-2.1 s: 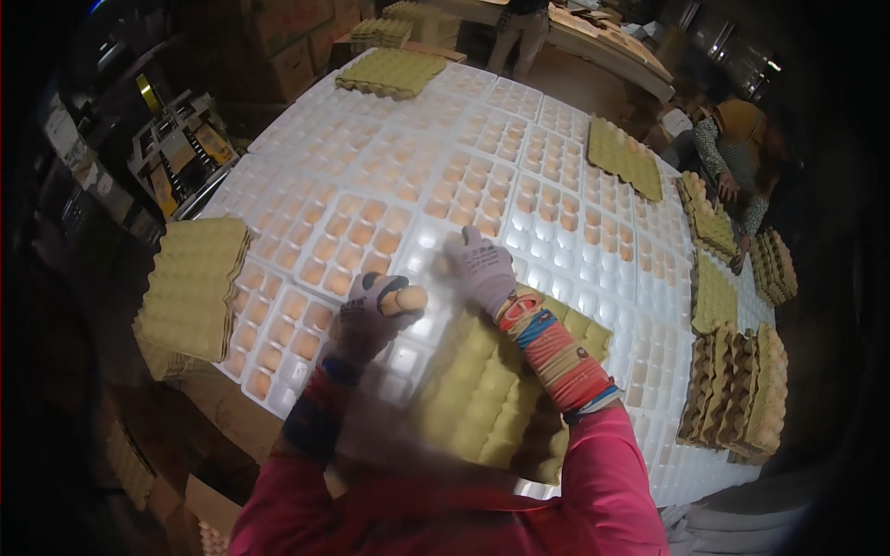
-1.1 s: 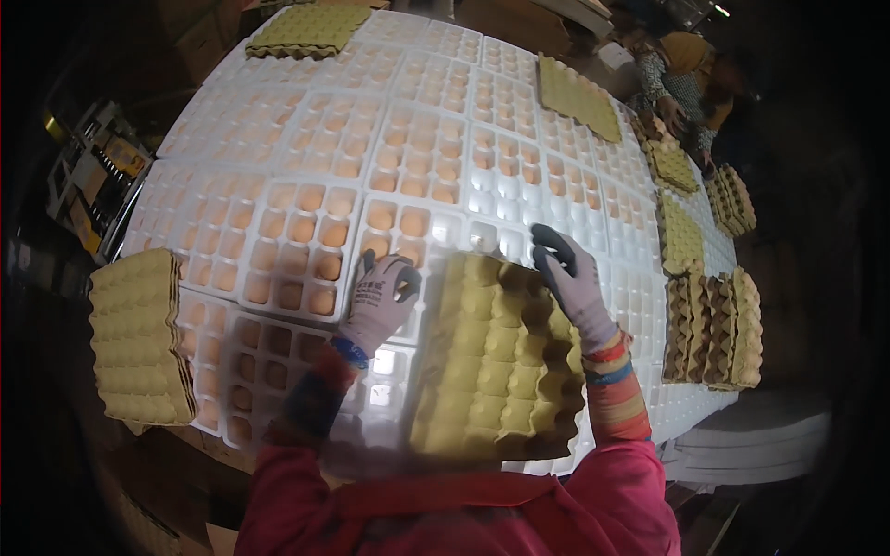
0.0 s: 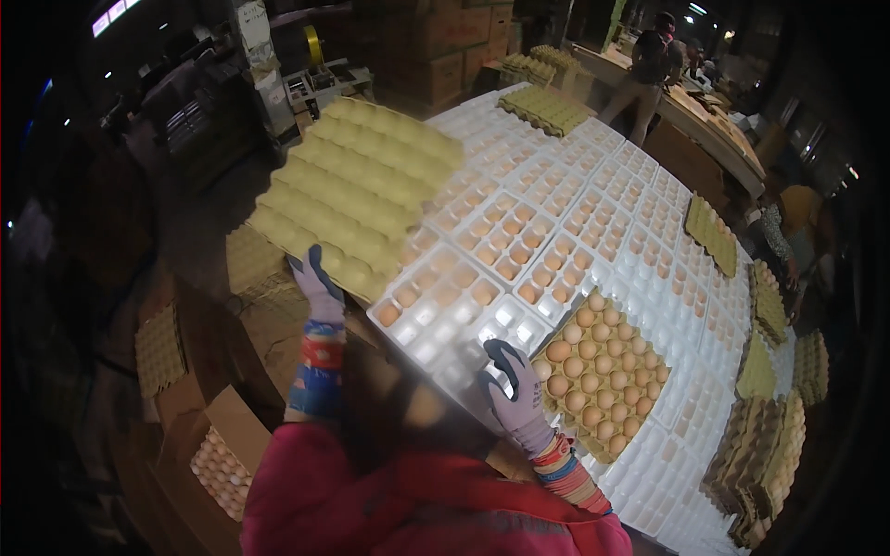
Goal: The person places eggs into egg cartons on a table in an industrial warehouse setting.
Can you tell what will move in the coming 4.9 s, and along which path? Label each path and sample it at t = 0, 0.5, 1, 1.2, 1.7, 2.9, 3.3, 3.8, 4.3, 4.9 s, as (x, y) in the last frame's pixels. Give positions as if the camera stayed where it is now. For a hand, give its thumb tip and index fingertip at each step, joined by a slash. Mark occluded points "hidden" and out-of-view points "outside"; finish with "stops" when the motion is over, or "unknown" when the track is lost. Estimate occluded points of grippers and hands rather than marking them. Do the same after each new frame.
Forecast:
handful of brown eggs: hidden (540, 368) (535, 363) (531, 318) (549, 313) (458, 322) (516, 339) hidden hidden hidden
handful of brown eggs: hidden (593, 411) (609, 390) (571, 363) (600, 336) (491, 334) (517, 321) stops
handful of brown eggs: hidden hidden hidden hidden hidden hidden (606, 369) (621, 395) (633, 419) (622, 379)
handful of brown eggs: hidden hidden hidden hidden hidden hidden hidden (584, 304) (566, 389) (594, 364)
left hand: (318, 245)/(304, 229) (333, 224)/(307, 210) (527, 373)/(537, 346) (535, 318)/(542, 313) (551, 333)/(561, 303) (470, 310)/(471, 295) (523, 351)/(537, 321) (581, 306)/(589, 290) (562, 413)/(582, 392) (588, 389)/(595, 368)
right hand: (493, 380)/(497, 346) (578, 430)/(603, 409) (602, 381)/(599, 373) (557, 375)/(571, 361) (581, 352)/(591, 341) (499, 337)/(501, 323) (597, 367)/(610, 357) (615, 389)/(621, 378) (637, 405)/(629, 398) (620, 390)/(633, 373)

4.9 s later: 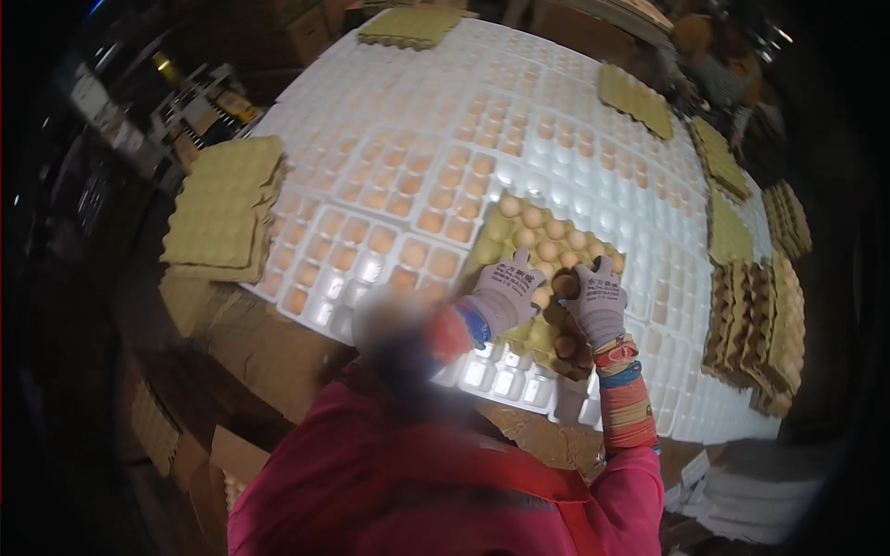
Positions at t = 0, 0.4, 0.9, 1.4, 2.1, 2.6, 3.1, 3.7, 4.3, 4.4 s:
handful of brown eggs: (566, 284) (449, 284) (331, 290) hidden hidden hidden hidden hidden hidden hidden
handful of brown eggs: (526, 278) (352, 299) (297, 315) hidden hidden hidden hidden hidden hidden hidden
handful of brown eggs: hidden hidden hidden hidden (461, 206) (486, 191) (507, 181) (522, 151) hidden hidden
handful of brown eggs: hidden hidden hidden hidden (541, 244) (556, 223) (534, 181) (550, 151) (556, 162) (556, 162)
left hand: (528, 307)/(530, 282) (346, 307)/(334, 287) (302, 310)/(298, 293) (374, 305)/(368, 274) (480, 216)/(469, 200) (493, 199)/(498, 182) (507, 197)/(504, 174) (534, 149)/(527, 145) (530, 160)/(532, 154) (522, 180)/(518, 172)
right hand: (567, 297)/(577, 273) (452, 293)/(460, 266) (331, 291)/(328, 275) (470, 310)/(478, 280) (535, 253)/(537, 242) (554, 233)/(557, 218) (536, 187)/(547, 183) (550, 152)/(550, 144) (599, 242)/(602, 220) (579, 261)/(582, 237)

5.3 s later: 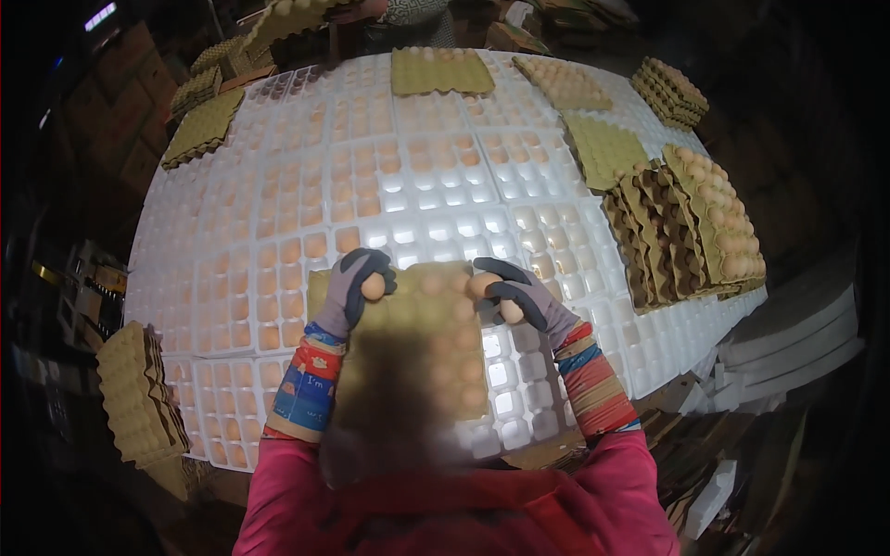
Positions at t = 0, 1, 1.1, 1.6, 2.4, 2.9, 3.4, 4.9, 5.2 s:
handful of brown eggs: (494, 295) (461, 225) (447, 209) (434, 173) hidden hidden hidden hidden hidden
handful of brown eggs: (373, 286) hidden hidden (391, 184) hidden hidden hidden hidden hidden
handful of brown eggs: hidden hidden hidden hidden (470, 323) (465, 332) (469, 360) (458, 192) (465, 199)
handful of brown eggs: hidden hidden hidden hidden hidden hidden (439, 393) (385, 249) (411, 236)
left hand: (399, 274)/(394, 268) (441, 349)/(434, 330) (434, 330)/(428, 309) (407, 194)/(397, 176) (411, 321)/(420, 296) (435, 388)/(446, 361) (434, 408)/(436, 385) (391, 257)/(384, 243) (417, 245)/(422, 227)
right hand: (486, 286)/(474, 274) (460, 235)/(470, 217) (448, 222)/(458, 205) (429, 178)/(430, 167) (471, 326)/(463, 297) (472, 331)/(469, 315) (477, 381)/(471, 358) (461, 199)/(463, 182) (473, 189)/(477, 171)

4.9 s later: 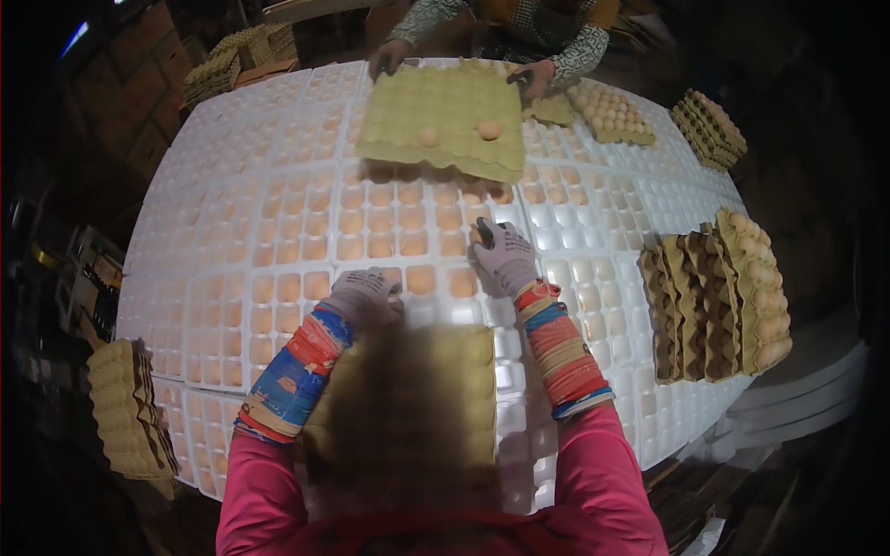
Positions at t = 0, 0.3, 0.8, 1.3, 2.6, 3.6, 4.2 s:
green pulp egg tray: (403, 403) (403, 403) (391, 399) (111, 401) hidden (120, 431) (120, 431)
stack of filled green egg trays: (740, 295) (740, 295) (740, 295) (740, 295) (756, 303) (731, 318) (575, 390)
handful of brown eggs: (392, 295) (423, 285) hidden hidden hidden hidden hidden
left hand: (398, 306)/(392, 286) (428, 297)/(436, 276) (314, 434)/(287, 412) (130, 460)/(126, 456) (390, 390)/(374, 347) (752, 355)/(736, 300) (520, 408)/(509, 380)
right hand: (483, 243)/(487, 221) (497, 230)/(504, 209) (486, 440)/(490, 415) (347, 490)/(323, 455) (758, 376)/(765, 359) (777, 315)/(759, 306) (661, 380)/(656, 361)

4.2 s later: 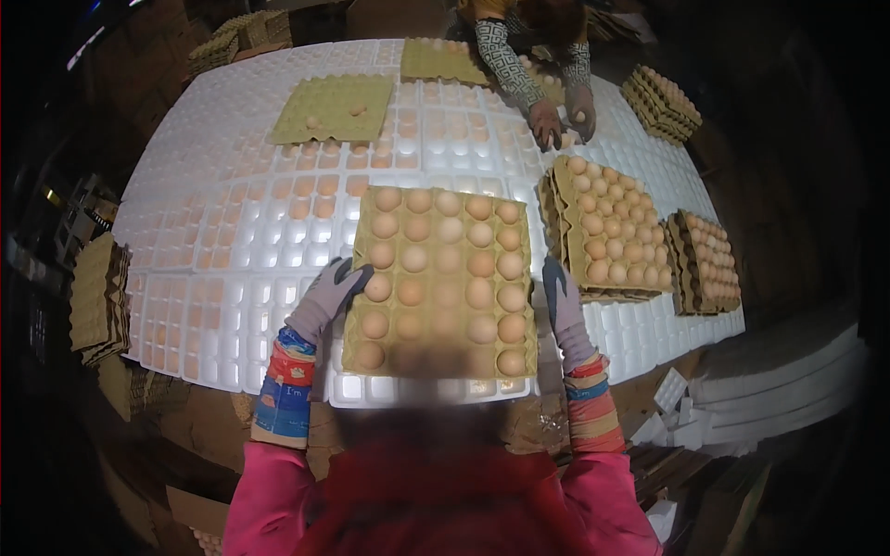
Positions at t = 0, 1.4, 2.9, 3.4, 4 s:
handful of brown eggs: hidden (396, 301) hidden (289, 331) (364, 311)
handful of brown eggs: hidden (444, 294) (432, 344) (460, 260) (434, 212)
left hand: (365, 272)/(366, 256) (404, 331)/(409, 307) (313, 335)/(314, 290) (295, 305)/(305, 298) (374, 348)/(378, 316)
right hand: (539, 282)/(537, 268) (447, 342)/(446, 302) (410, 352)/(419, 311) (443, 260)/(442, 248) (430, 230)/(423, 201)

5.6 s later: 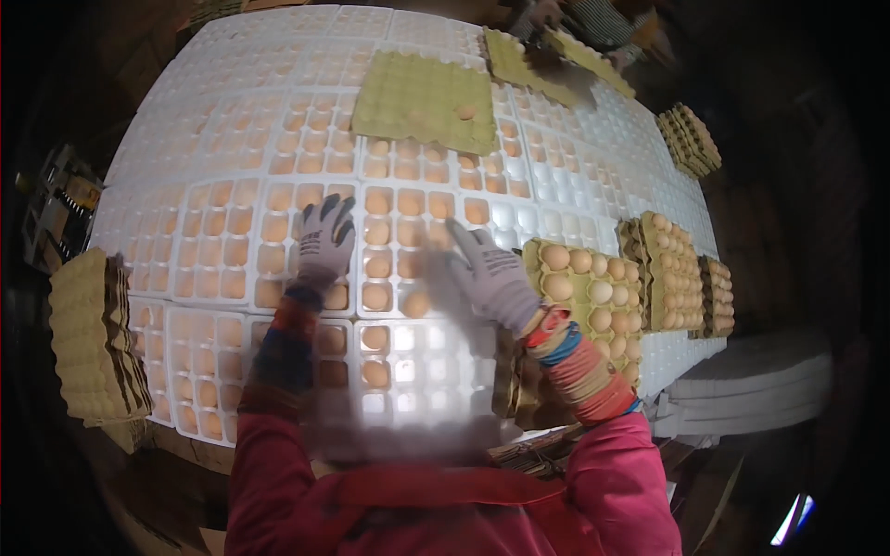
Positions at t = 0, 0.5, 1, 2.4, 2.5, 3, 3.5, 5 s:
handful of brown eggs: hidden (546, 288) (543, 280) (332, 405) (331, 426) hidden hidden hidden
handful of brown eggs: hidden (600, 298) (634, 313) (396, 401) (383, 395) (279, 401) hidden hidden
handful of brown eggs: hidden hidden hidden hidden hidden hidden (629, 380) (655, 352)
handful of brown eggs: hidden hidden hidden hidden hidden hidden (620, 291) (608, 273)
left hand: (348, 224)/(350, 201) (538, 340)/(548, 303) (540, 294)/(550, 259) (344, 421)/(327, 395) (351, 434)/(335, 408) (288, 423)/(272, 407) (440, 425)/(443, 407) (614, 283)/(601, 261)
right hand: (453, 270)/(454, 237) (574, 342)/(580, 306) (649, 312)/(630, 297) (398, 420)/(401, 403) (384, 411)/(380, 392) (284, 404)/(264, 377) (627, 379)/(638, 360) (661, 356)/(650, 337)

